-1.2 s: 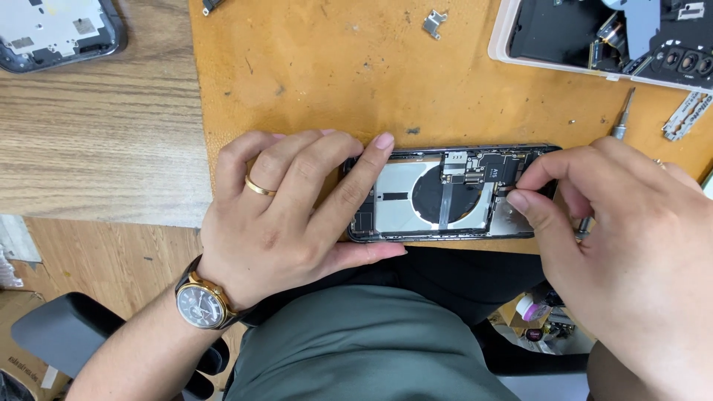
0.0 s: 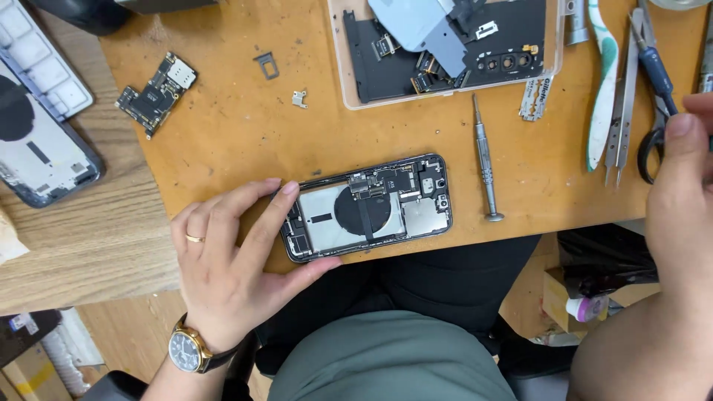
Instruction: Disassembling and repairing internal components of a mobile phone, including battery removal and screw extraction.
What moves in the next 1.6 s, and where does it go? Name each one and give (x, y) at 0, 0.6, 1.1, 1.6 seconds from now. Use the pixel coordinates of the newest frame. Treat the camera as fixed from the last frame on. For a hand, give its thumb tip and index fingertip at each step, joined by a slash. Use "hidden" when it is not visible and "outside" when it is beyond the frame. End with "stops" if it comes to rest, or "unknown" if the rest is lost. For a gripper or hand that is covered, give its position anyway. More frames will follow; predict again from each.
blue-handled precision screwdriver: (658, 80) (591, 170) (539, 240) (473, 240)
left hand: (344, 258)/(292, 189) (331, 277)/(278, 203) (332, 267)/(286, 192) (324, 254)/(283, 183)

